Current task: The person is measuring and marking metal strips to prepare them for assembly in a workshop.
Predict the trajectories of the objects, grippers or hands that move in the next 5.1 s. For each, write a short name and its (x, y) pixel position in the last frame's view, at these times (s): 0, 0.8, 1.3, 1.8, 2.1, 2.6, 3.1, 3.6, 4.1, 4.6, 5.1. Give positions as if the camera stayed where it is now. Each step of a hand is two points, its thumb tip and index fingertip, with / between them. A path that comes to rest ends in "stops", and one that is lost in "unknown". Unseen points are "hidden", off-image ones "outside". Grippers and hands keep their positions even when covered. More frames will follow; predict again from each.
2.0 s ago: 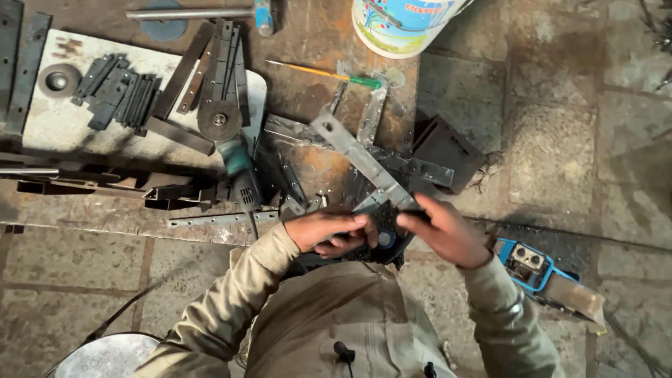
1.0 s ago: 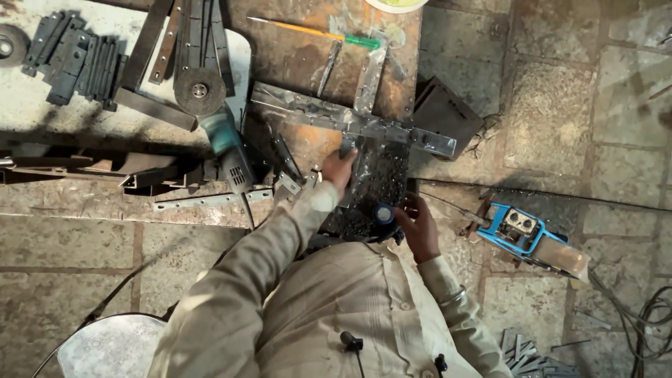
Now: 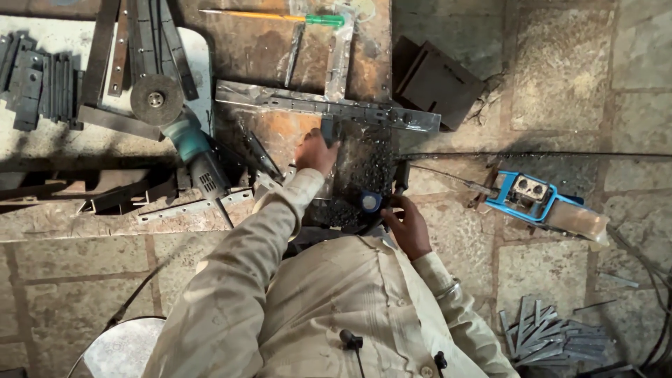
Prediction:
T-shaped metal strip assembly: (330, 109) (332, 108) (357, 102) (326, 108) stops
left hand: (339, 143)/(317, 136) (339, 147)/(321, 136) (345, 139)/(344, 122) (336, 133)/(334, 134) (339, 129)/(336, 130) (338, 150)/(320, 139) (338, 148)/(320, 133) (339, 147)/(323, 135) (337, 144)/(319, 133) (334, 141)/(318, 138) (329, 141)/(309, 140)
right hand: (384, 211)/(391, 196) (380, 212)/(386, 200) (380, 216)/(384, 206) (376, 224)/(383, 210) (379, 229)/(384, 216) (376, 227)/(382, 213) (376, 228)/(383, 213) (375, 227)/(381, 213) (375, 229)/(381, 213) (371, 215)/(378, 201) (362, 155)/(380, 120)

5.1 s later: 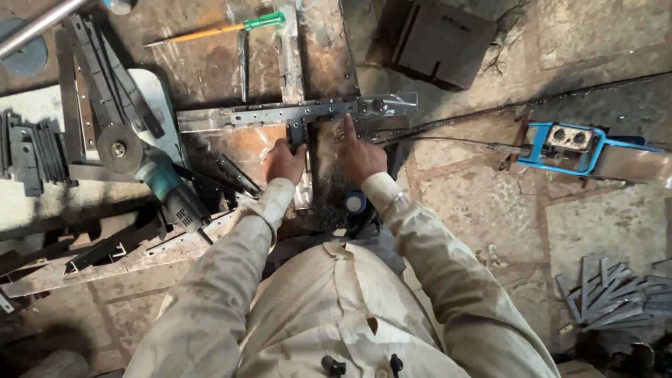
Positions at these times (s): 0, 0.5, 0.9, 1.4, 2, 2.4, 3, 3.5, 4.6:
T-shaped metal strip assembly: (294, 113) (295, 116) (293, 116) (293, 118) (295, 118) (297, 115) (299, 111) (295, 119) (312, 109)
left hand: (305, 146)/(287, 148) (305, 148)/(288, 152) (305, 150)/(288, 153) (306, 151)/(290, 152) (308, 149)/(292, 150) (313, 145)/(296, 146) (321, 148)/(297, 144) (314, 158)/(289, 150) (331, 146)/(308, 143)
right hand: (339, 155)/(351, 113) (346, 147)/(351, 109) (343, 152)/(351, 112) (343, 185)/(352, 154) (367, 225)/(375, 206) (427, 312)/(424, 299) (440, 334)/(438, 310) (478, 297)/(469, 278) (515, 304)/(505, 286)

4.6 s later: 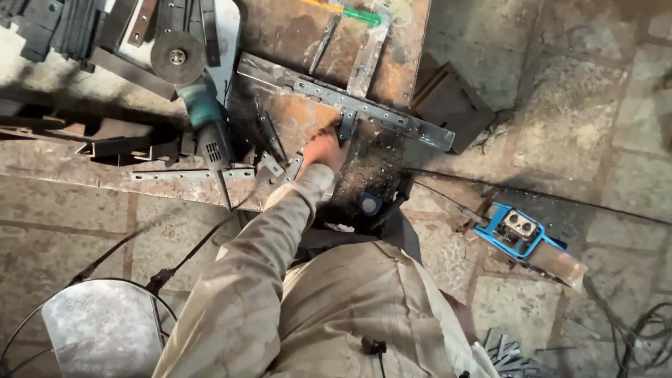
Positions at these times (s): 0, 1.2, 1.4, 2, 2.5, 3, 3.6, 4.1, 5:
T-shaped metal strip assembly: (352, 105) (348, 141) (332, 150) (284, 48) stops
left hand: (350, 145)/(329, 133) (346, 185)/(335, 169) (338, 196)/(326, 181) (296, 79)/(299, 98) (289, 69)/(279, 79) (294, 178)/(286, 171) (73, 15)/(66, 18) (172, 38)/(174, 41) outside
right hand: (441, 338)/(437, 320) (374, 175)/(386, 154) (366, 185)/(379, 172) (406, 189)/(430, 155) (403, 207)/(424, 177) (393, 211)/(402, 184) (396, 224)/(400, 198) (409, 229)/(415, 208) (397, 234)/(404, 212)

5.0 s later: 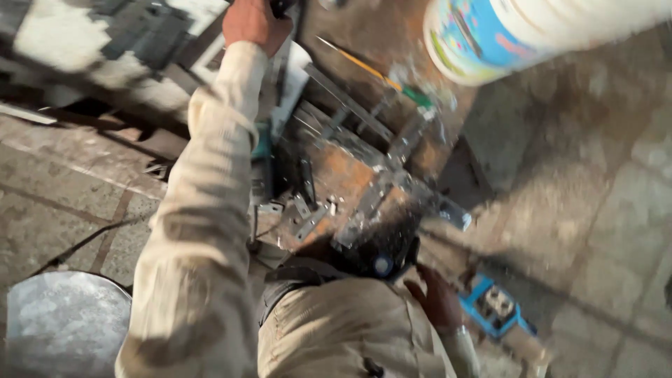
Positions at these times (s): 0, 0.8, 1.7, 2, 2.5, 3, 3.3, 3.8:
flat perforated metal strip: (271, 42) (394, 158) (391, 155) (392, 154) (401, 156) (401, 138) (421, 190) (383, 161)
blue tape measure: (382, 266) (382, 266) (382, 266) (382, 266) (382, 266) (404, 256) (418, 249) (460, 289)
left hand: (284, 25)/(268, 4) (375, 158)/(382, 141) (379, 153)/(380, 136) (379, 153)/(380, 135) (398, 161)/(393, 141) (416, 174)/(406, 179) (419, 224)/(401, 227) (396, 194)/(390, 205)
right hand: (410, 284)/(420, 264) (411, 274)/(421, 259) (403, 261)/(411, 246) (400, 267)/(409, 250) (392, 262)/(403, 246) (372, 259)/(386, 240) (428, 244)/(416, 229) (450, 283)/(447, 279)

